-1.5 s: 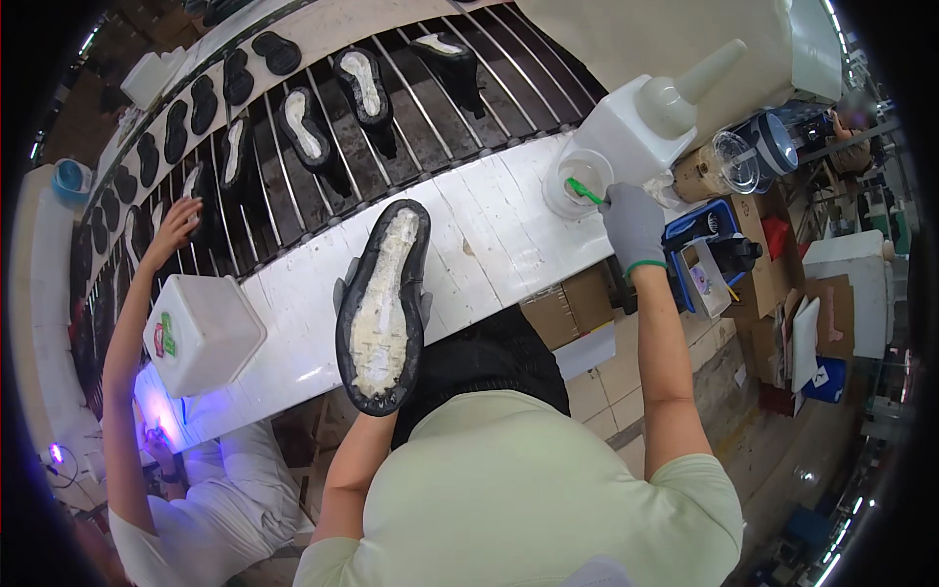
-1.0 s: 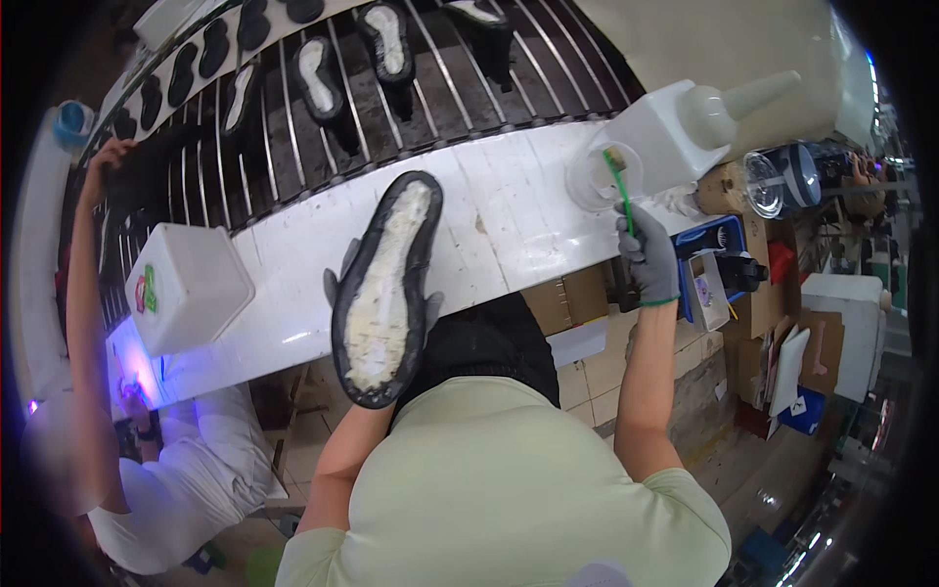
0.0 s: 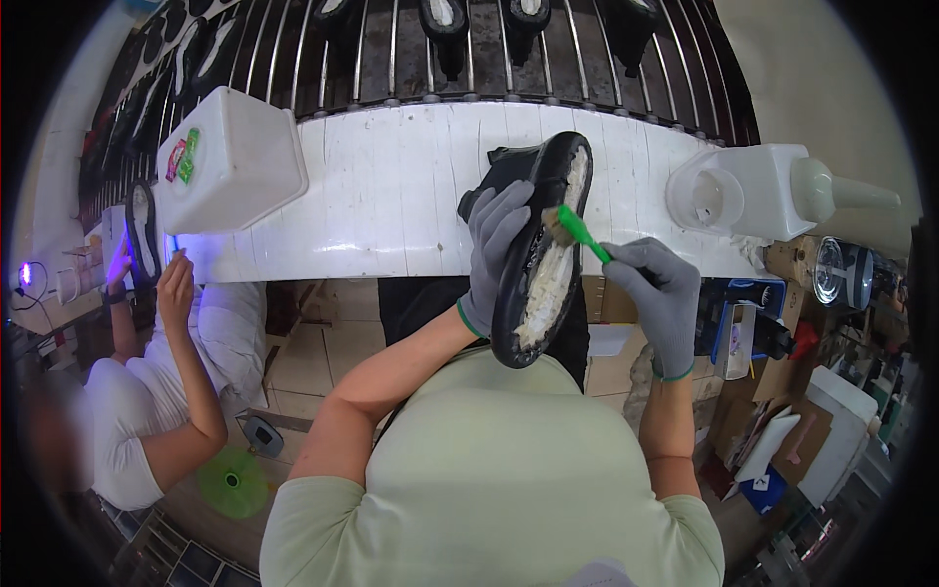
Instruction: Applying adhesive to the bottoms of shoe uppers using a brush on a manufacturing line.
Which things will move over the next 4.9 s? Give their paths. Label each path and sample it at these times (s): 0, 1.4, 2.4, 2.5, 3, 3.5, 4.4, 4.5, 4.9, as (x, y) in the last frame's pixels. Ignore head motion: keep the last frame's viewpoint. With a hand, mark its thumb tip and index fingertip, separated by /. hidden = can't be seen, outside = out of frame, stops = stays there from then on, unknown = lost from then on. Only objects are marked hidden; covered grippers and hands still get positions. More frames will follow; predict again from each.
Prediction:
black ankle boot with white underside: (540, 247) (544, 250) (562, 257) (566, 241) (578, 221) (576, 213) (445, 219) (436, 223) (543, 252)
green brush: (584, 236) (591, 250) (603, 271) (610, 249) (660, 196) (637, 263) (703, 216) (704, 223) (713, 200)
left hand: (560, 255)/(522, 212) (558, 247)/(534, 200) (550, 327)/(582, 226) (542, 320)/(577, 231) (536, 285)/(575, 219) (530, 281)/(578, 222) (404, 180)/(472, 201) (393, 187)/(462, 202) (515, 196)/(546, 201)
right hand: (608, 269)/(607, 246) (614, 283)/(611, 258) (633, 289)/(636, 259) (643, 269)/(649, 241) (688, 241)/(696, 209) (691, 280)/(688, 247) (707, 244)/(706, 239) (709, 244)/(697, 241) (718, 234)/(709, 212)

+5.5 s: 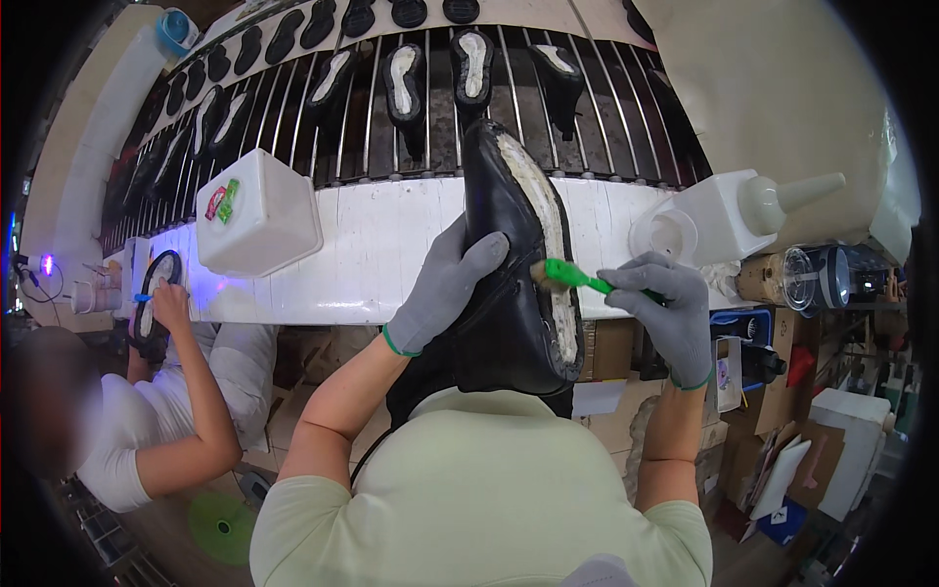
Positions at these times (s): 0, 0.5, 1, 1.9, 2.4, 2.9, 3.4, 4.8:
black ankle boot with white underside: (514, 286) (512, 291) (514, 297) (497, 290) (494, 293) (500, 317) (504, 337) (456, 228)
green brush: (582, 279) (560, 186) (564, 161) (569, 334) (569, 315) (564, 322) (555, 289) (505, 225)
left hand: (502, 234)/(510, 218) (519, 270)/(509, 220) (520, 272)/(513, 226) (492, 235)/(502, 226) (484, 219)/(500, 228) (511, 239)/(538, 266) (535, 343)/(548, 344) (474, 215)/(438, 170)
right hand: (608, 303)/(604, 276) (594, 219)/(592, 198) (609, 179)/(601, 164) (606, 324)/(589, 305) (604, 317)/(588, 293) (597, 323)/(578, 296) (586, 291)/(569, 263) (538, 252)/(532, 228)

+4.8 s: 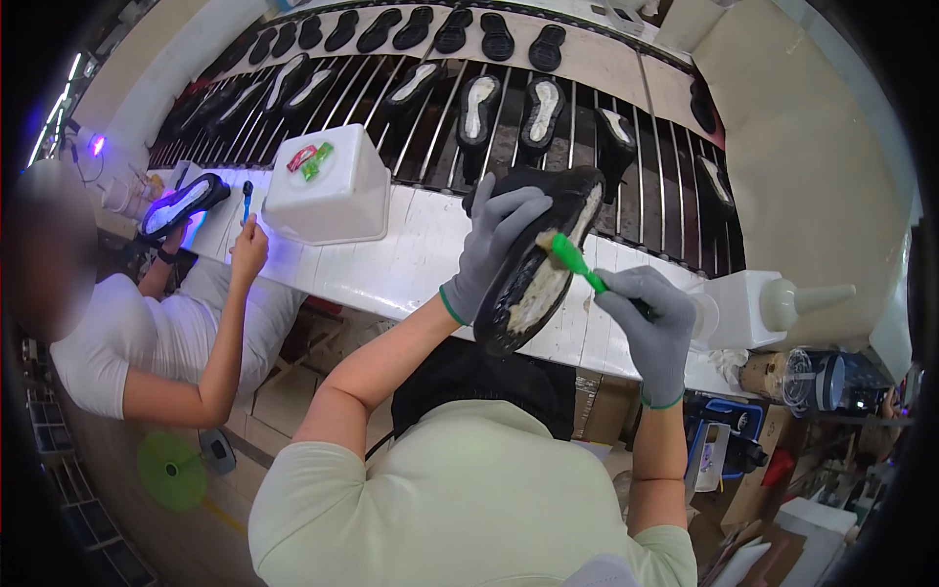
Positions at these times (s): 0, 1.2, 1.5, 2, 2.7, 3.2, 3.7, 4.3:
black ankle boot with white underside: (540, 257) (548, 251) (529, 283) (530, 277) (663, 221) (654, 162) stops
green brush: (581, 266) (617, 308) (644, 337) (631, 299) (722, 369) (705, 353) (689, 330) (661, 345)
left hand: (552, 251)/(544, 203) (543, 284)/(549, 250) (539, 295)/(526, 234) (498, 352)/(525, 260) (677, 212)/(667, 217) (655, 233)/(628, 156) (634, 213)/(622, 213) (610, 158)/(588, 121)
right hand: (601, 296)/(603, 274) (632, 324)/(631, 301) (648, 357)/(645, 343) (635, 322)/(629, 317) (720, 377)/(718, 369) (703, 363)/(698, 352) (680, 345)/(680, 335) (629, 289)/(664, 258)

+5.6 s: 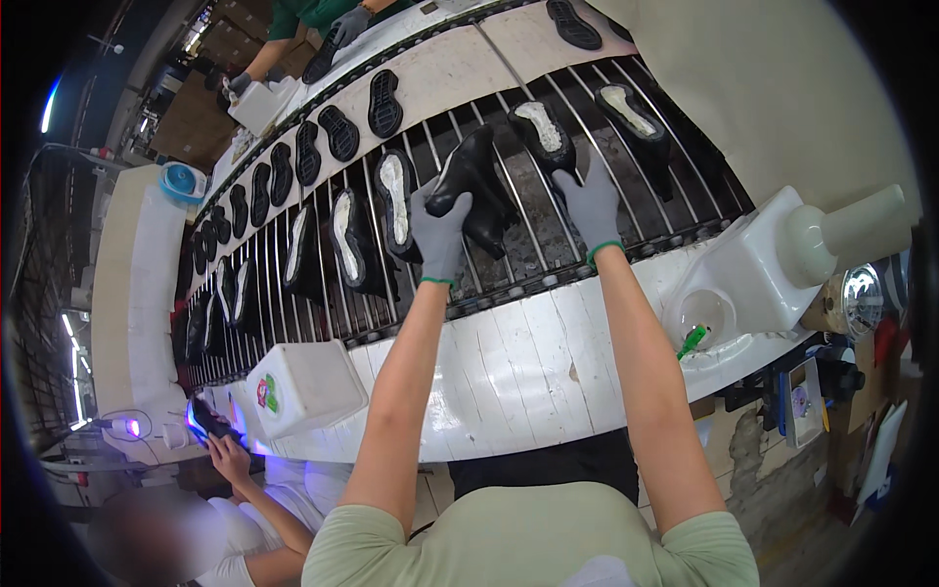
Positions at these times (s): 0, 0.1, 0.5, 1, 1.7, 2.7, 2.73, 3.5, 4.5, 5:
black ankle boot with white underside: (544, 141) (545, 228) stops
black ankle boot with white underside: (475, 188) (465, 212) (495, 356) (493, 357) (508, 357) (506, 355) (507, 354) (508, 348) (507, 351) (512, 331)
left hand: (471, 194)/(440, 182) (447, 222)/(422, 205) (480, 397)/(460, 372) (502, 273)/(451, 245) (500, 275)/(479, 251) (494, 275)/(474, 251) (494, 275)/(474, 251) (494, 276)/(478, 252) (498, 275)/(476, 252) (499, 253)/(480, 243)
right hand: (560, 173)/(590, 148) (572, 176)/(605, 150) (521, 273)/(530, 237) (493, 408)/(513, 350) (512, 455)/(518, 401) (519, 452)/(511, 410) (516, 447)/(507, 404) (506, 437)/(496, 391) (536, 422)/(513, 379) (537, 387)/(524, 328)

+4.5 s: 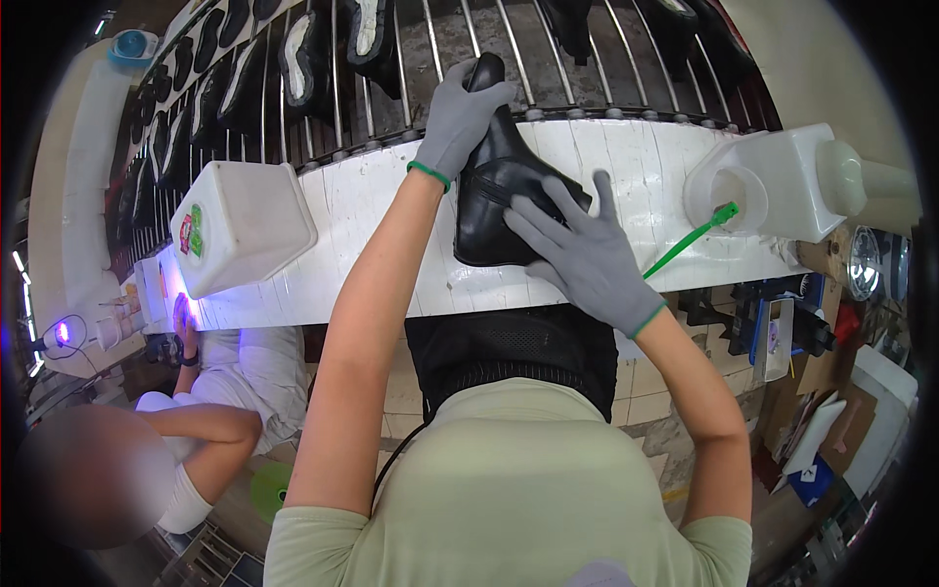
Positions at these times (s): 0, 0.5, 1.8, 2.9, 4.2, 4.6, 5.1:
black ankle boot with white underside: (503, 183) (505, 167) outside stops
left hand: (510, 90)/(479, 71) (511, 72)/(481, 68) outside unknown
right hand: (533, 273)/(515, 212) (531, 234)/(534, 154) (478, 99)/(493, 51) (512, 157)/(513, 118) unknown

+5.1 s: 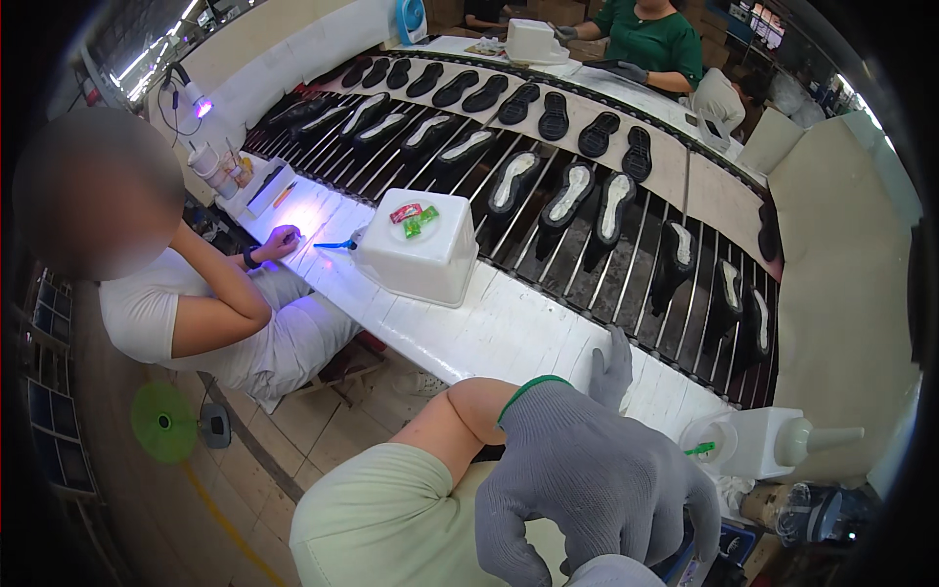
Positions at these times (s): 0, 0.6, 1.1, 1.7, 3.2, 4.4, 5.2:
left hand: outside/(561, 537) outside/(606, 537) outside/(647, 581) outside (624, 289)/(653, 300) (657, 348)/(651, 353) (596, 318)/(609, 297)

